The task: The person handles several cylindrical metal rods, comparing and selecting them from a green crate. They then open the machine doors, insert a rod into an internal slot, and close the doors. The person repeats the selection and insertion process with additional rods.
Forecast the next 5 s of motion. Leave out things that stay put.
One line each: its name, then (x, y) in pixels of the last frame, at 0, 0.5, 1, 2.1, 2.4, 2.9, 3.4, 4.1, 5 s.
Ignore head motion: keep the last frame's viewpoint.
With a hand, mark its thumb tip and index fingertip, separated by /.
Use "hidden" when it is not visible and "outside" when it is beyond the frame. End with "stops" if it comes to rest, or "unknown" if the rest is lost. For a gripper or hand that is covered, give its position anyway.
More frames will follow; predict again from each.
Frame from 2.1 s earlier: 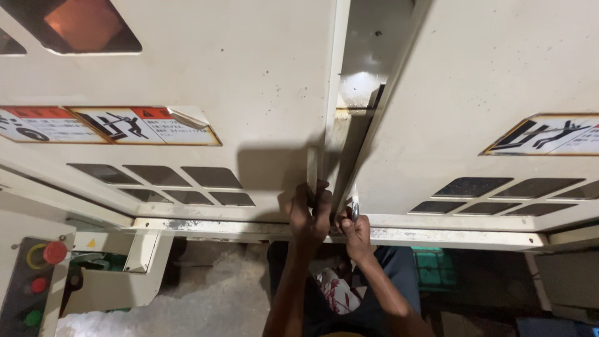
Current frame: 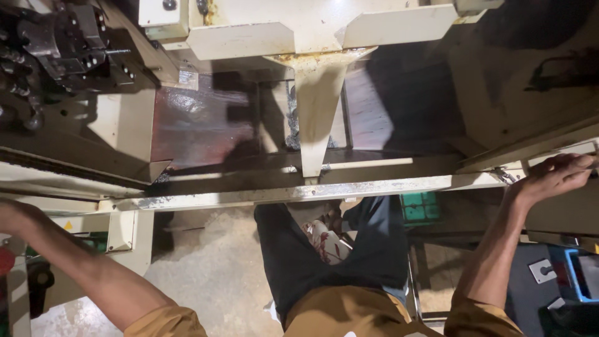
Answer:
cream sliding machine door with chrome handle: (543, 145) (539, 149) (562, 153) stops
shiny machined metal rod: hidden hidden hidden hidden hidden hidden (211, 155) (206, 161) (457, 215)
shiny machined metal rod: hidden hidden hidden hidden hidden hidden (412, 116) (434, 131) (488, 213)
right hand: (594, 160)/(566, 165) (572, 160)/(557, 157) (547, 154)/(580, 162) (435, 22)/(437, 17) (383, 58)/(382, 49) (376, 132)/(384, 124) (413, 118)/(414, 110) (446, 134)/(440, 118) (488, 218)/(497, 208)

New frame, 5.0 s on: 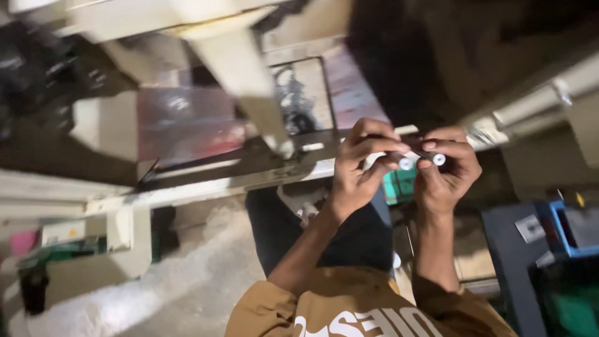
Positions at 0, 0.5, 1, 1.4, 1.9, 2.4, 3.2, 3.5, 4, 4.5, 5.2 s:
shiny machined metal rod: (401, 161) (553, 250) (596, 249) (473, 247) (515, 221) (496, 226) (496, 226) (496, 226) (496, 226) (496, 226) hidden
shiny machined metal rod: (433, 157) (573, 257) (598, 263) (481, 255) (537, 255) (519, 266) (519, 266) (519, 266) (519, 266) (519, 266) hidden
gray metal rod blank: hidden hidden hidden hidden hidden hidden hidden hidden hidden outside (257, 205)
gray metal rod blank: hidden hidden hidden hidden hidden hidden hidden hidden hidden outside (255, 217)
left hand: (396, 162)/(396, 150) (591, 240)/outside (593, 247)/outside (494, 247)/(491, 247) (523, 229)/(523, 221) (504, 225)/(506, 215) (400, 213)/(401, 208) (401, 213)/(402, 208) (394, 214)/(396, 210) (389, 216)/(391, 211) (258, 216)/(250, 204)
right hand: (422, 157)/(431, 148) (591, 244)/outside outside (488, 259)/(498, 246) (536, 265)/(546, 255) outside outside outside outside outside (282, 215)/(268, 183)

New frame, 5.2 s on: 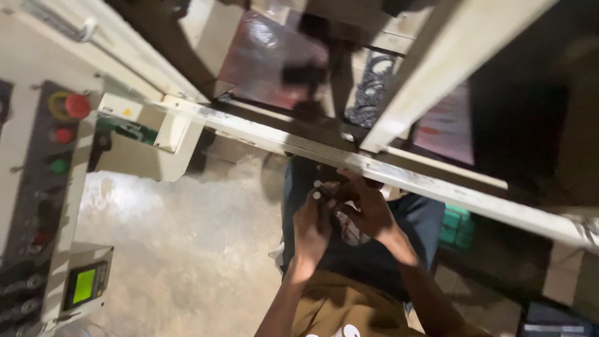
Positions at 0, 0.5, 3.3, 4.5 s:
gray metal rod blank: (321, 185) (297, 124) hidden hidden
gray metal rod blank: (318, 197) (258, 160) (259, 188) (561, 149)
left hand: (326, 199)/(326, 184) (254, 159)/(235, 137) (247, 177)/(239, 173) (563, 143)/(542, 106)
right hand: (339, 207)/(344, 170) (304, 98)/(294, 106) outside unknown

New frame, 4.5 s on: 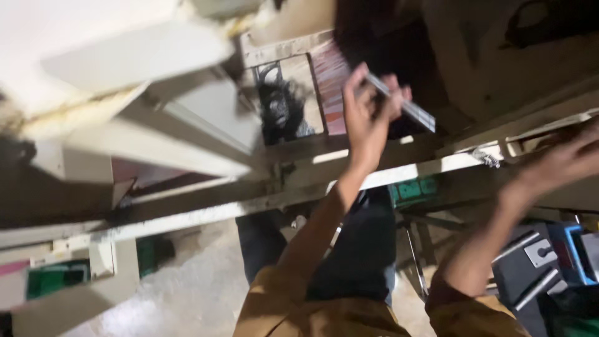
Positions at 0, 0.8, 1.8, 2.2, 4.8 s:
cream sliding machine door with chrome handle: (543, 126) (555, 119) (565, 110) (527, 113) hidden

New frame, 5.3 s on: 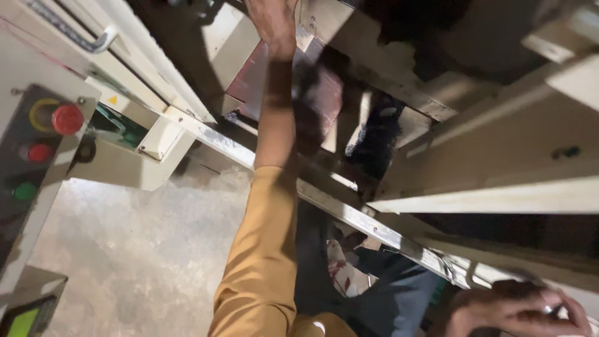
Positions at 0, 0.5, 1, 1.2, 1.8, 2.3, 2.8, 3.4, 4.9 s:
cream sliding machine door with white handle: (140, 56) (140, 56) (140, 56) (140, 56) (140, 56) (140, 56) (165, 77) (191, 85) (318, 133)
cream sliding machine door with chrome handle: (524, 267) (526, 266) (550, 283) outside outside (593, 311) (529, 269) (506, 245) outside
right hand: (552, 303)/(565, 297) (551, 286)/(553, 288) (563, 306)/(561, 305) (588, 324)/(588, 326) outside outside (581, 299)/outside (534, 266)/(546, 251) (431, 239)/(449, 234)

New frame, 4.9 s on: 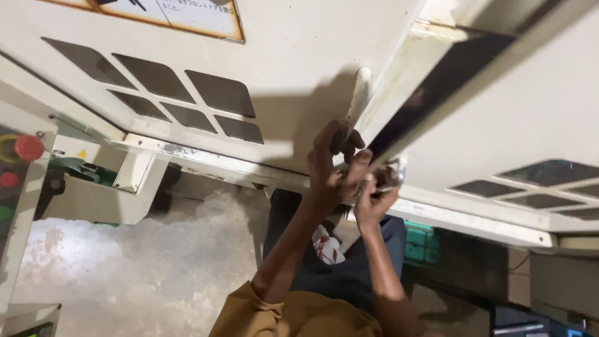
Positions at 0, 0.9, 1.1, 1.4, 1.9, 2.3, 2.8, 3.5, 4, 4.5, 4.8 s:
cream sliding machine door with white handle: (215, 80) (237, 101) (240, 98) (245, 98) (229, 74) (214, 62) (226, 80) (257, 132) stops
cream sliding machine door with chrome handle: (510, 131) (503, 131) (503, 121) (506, 117) (530, 138) (536, 144) (540, 153) (407, 141) stops
shiny machined metal rod: (514, 331) (514, 331) (514, 331) (514, 331) (514, 331) (514, 331) (514, 331) (514, 331) (514, 331) (522, 336) outside
left hand: (367, 153)/(339, 122) (406, 173)/(373, 146) (404, 164)/(386, 148) (405, 157)/(392, 146) (405, 159)/(412, 161) (401, 166)/(407, 169) (390, 162)/(393, 164) (343, 199)/(326, 182) (384, 253)/(380, 244) (350, 233)/(351, 227) (348, 243)/(349, 235)
right hand: (372, 172)/(387, 165) (366, 173)/(342, 158) (360, 172)/(342, 158) (352, 160)/(340, 149) (350, 163)/(358, 157) (352, 169)/(367, 165) (353, 169)/(374, 163) (468, 321)/(471, 318) outside outside outside

